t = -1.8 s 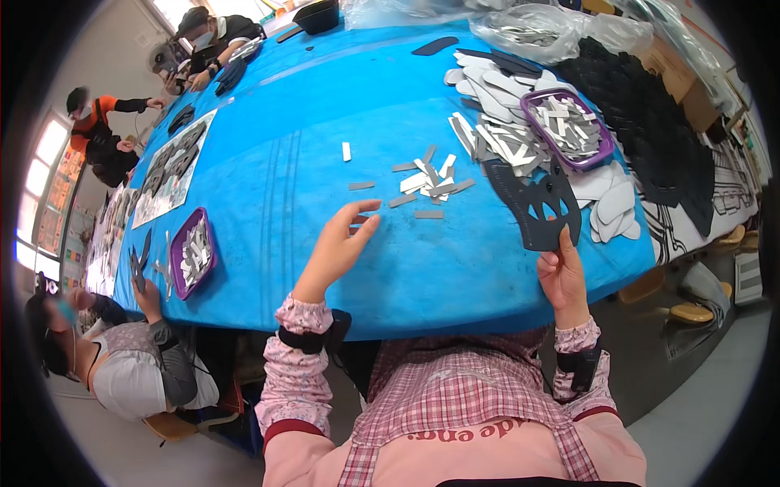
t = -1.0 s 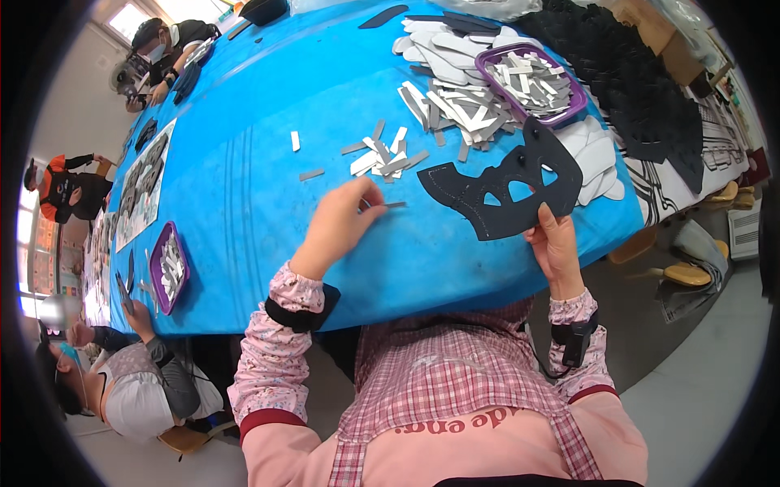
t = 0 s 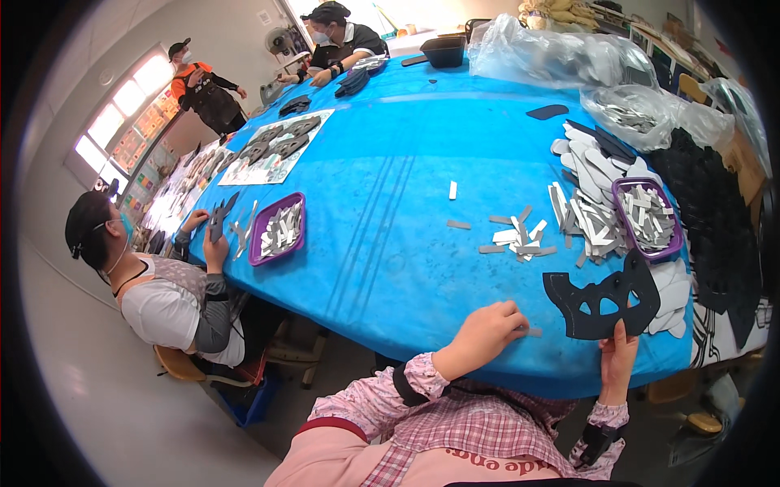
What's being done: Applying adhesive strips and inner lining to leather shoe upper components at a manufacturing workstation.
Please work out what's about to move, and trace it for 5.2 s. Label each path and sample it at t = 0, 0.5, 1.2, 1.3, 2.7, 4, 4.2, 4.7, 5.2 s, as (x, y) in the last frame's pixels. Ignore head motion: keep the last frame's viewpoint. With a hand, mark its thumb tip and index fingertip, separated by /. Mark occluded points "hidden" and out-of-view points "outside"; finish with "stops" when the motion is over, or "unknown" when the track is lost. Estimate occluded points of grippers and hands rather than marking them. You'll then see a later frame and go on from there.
black leather shoe upper with cutouts: (602, 304) (595, 304) (567, 326) (558, 331) (561, 326) (608, 315) (605, 317) (605, 314) (588, 321)
left hand: (520, 331)/(521, 324) (521, 334)/(523, 330) (496, 340)/(495, 315) (492, 340)/(491, 318) (491, 343)/(490, 338) (516, 328)/(514, 319) (517, 330)/(517, 320) (521, 322)/(529, 312) (504, 290)/(496, 230)
right hand: (620, 319)/(619, 302) (611, 325)/(622, 294) (563, 353)/(573, 339) (559, 356)/(570, 341) (540, 351)/(547, 352) (597, 337)/(598, 335) (595, 338)/(596, 337) (593, 338)/(596, 334) (581, 353)/(600, 345)

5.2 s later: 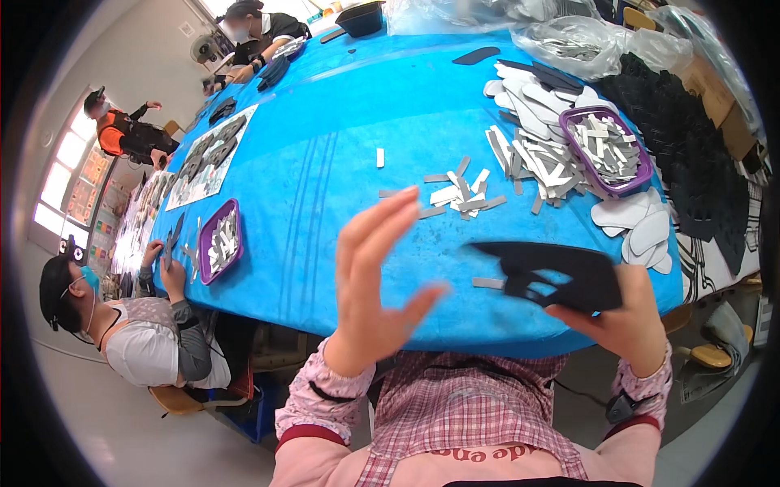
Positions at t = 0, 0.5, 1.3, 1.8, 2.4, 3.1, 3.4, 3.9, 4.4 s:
black leather shoe upper with cutouts: (555, 273) (474, 281) (466, 279) (472, 286) (448, 257) (428, 234) (428, 190) (420, 204) (451, 219)
gray adhesive strip: (490, 284) (490, 284) hidden hidden hidden (507, 273) stops
left hand: (440, 257)/(407, 191) (405, 249)/(388, 204) (401, 260)/(409, 243) (405, 264)/(417, 247) unknown
right hand: (554, 311)/(575, 298) (539, 271)/(543, 245) (508, 292)/(490, 279) (533, 280)/(523, 264) (535, 277)/(527, 265) (517, 276)/(519, 267) (516, 276)/(517, 268) (517, 272)/(520, 263) (515, 281)/(513, 271)

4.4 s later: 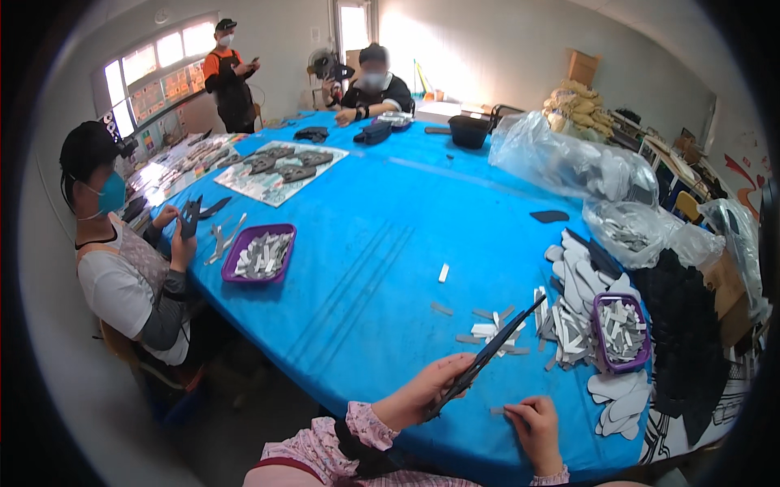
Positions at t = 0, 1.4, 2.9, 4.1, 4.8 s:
black leather shoe upper with cutouts: (487, 353) (424, 342) (468, 420) (470, 428) (470, 428)
left hand: (466, 353)/(482, 360) (438, 369)/(456, 366) (425, 403)/(427, 383) (425, 417)/(426, 404) (422, 417)/(427, 403)
right hand: (507, 417)/(509, 409) (520, 415)/(521, 401) (519, 420)/(521, 421) (518, 420)/(527, 427) (519, 417)/(528, 426)

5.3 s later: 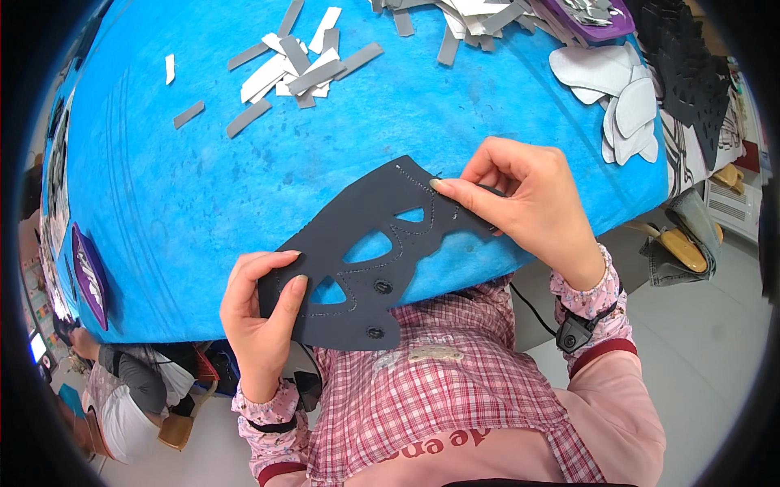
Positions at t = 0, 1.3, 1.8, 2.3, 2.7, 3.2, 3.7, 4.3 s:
black leather shoe upper with cutouts: (370, 251) (210, 174) (152, 178) (181, 170) (200, 171) (321, 184) (418, 224) (399, 223)
gray adhesive strip: hidden hidden (341, 193) (340, 211) (362, 226) (415, 213) hidden hidden
left hand: (302, 279)/(289, 257) (177, 301)/(170, 257) (152, 311)/(148, 276) (166, 310)/(161, 272) (169, 310)/(163, 274) (203, 298)/(203, 237) (310, 259)/(303, 228) (295, 251)/(265, 214)
right hand: (445, 185)/(472, 191) (502, 29)/(498, 18) (448, 199)/(399, 192) (409, 238)/(372, 213) (416, 208)/(402, 195) (533, 202)/(481, 119) (526, 197)/(523, 174) (494, 192)/(518, 199)

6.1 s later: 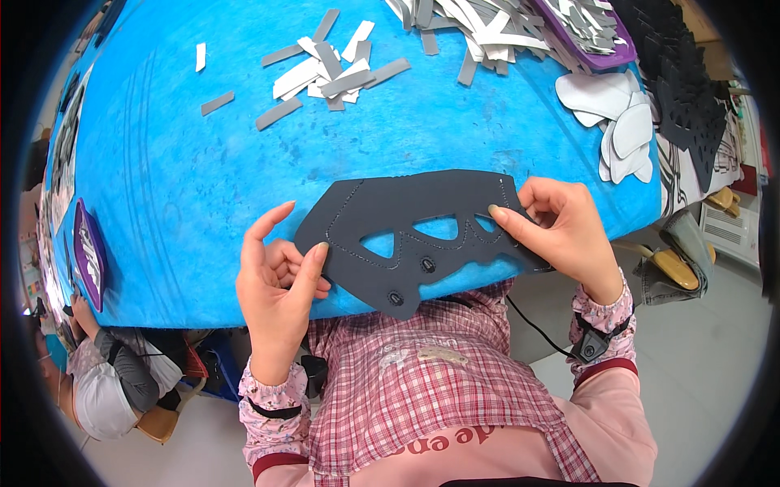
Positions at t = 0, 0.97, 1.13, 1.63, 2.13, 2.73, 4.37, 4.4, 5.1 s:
black leather shoe upper with cutouts: (420, 234) (420, 234) (420, 234) (420, 233) (421, 232) (420, 232) (498, 276) (525, 272) (334, 198)
gray adhesive strip: hidden hidden hidden hidden hidden hidden (623, 229) (613, 279) hidden
left hand: (321, 247)/(288, 206) (322, 245)/(289, 207) (322, 245)/(290, 207) (321, 246)/(290, 208) (322, 245)/(292, 207) (325, 240)/(296, 205) (225, 222)/(148, 163) (233, 228)/(162, 169) (311, 287)/(331, 223)
right hand: (499, 215)/(524, 224) (498, 213)/(527, 223) (499, 214)/(528, 224) (499, 214)/(526, 221) (499, 215)/(525, 221) (498, 211)/(526, 221) (615, 232)/(674, 193) (607, 262)/(672, 253) (489, 244)/(475, 197)

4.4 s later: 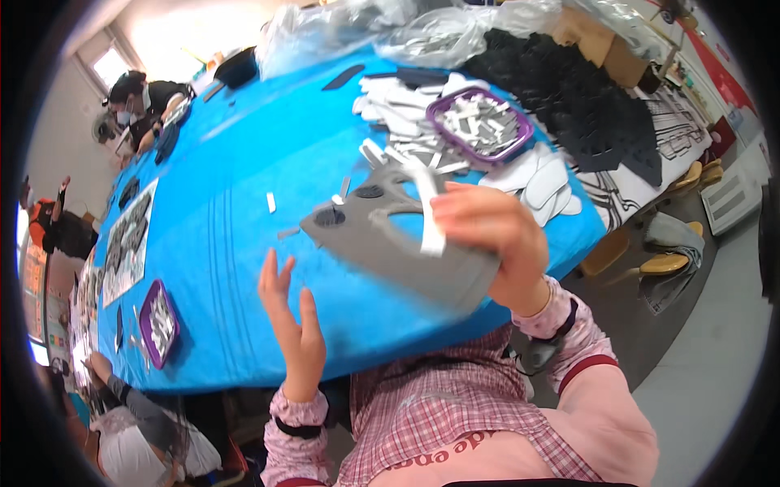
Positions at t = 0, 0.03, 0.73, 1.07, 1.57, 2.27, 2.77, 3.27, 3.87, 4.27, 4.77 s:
black leather shoe upper with cutouts: (396, 243) (397, 236) (357, 254) (362, 307) (366, 316) (367, 316) (377, 316) (381, 314) (302, 303) (332, 289) (265, 299)
oval white and black lining piece: hidden hidden hidden hidden hidden hidden hidden hidden hidden (546, 205) (582, 163)
left hand: (305, 279)/(269, 243) (308, 284)/(274, 249) (349, 299)/(357, 271) (362, 340)/(352, 319) (363, 345)/(359, 329) (372, 346)/(359, 327) (355, 344)/(355, 333) (362, 339)/(361, 335) (285, 340)/(288, 325) (307, 326)/(309, 319) (287, 332)/(273, 318)
right hand: (440, 224)/(443, 199) (441, 234)/(442, 213) (418, 259)/(410, 244) (421, 296)/(412, 284) (422, 301)/(408, 300) (430, 292)/(413, 300) (438, 291)/(428, 294) (436, 300)/(428, 296) (487, 208)/(494, 193) (542, 201)/(557, 189) (606, 181)/(604, 167)

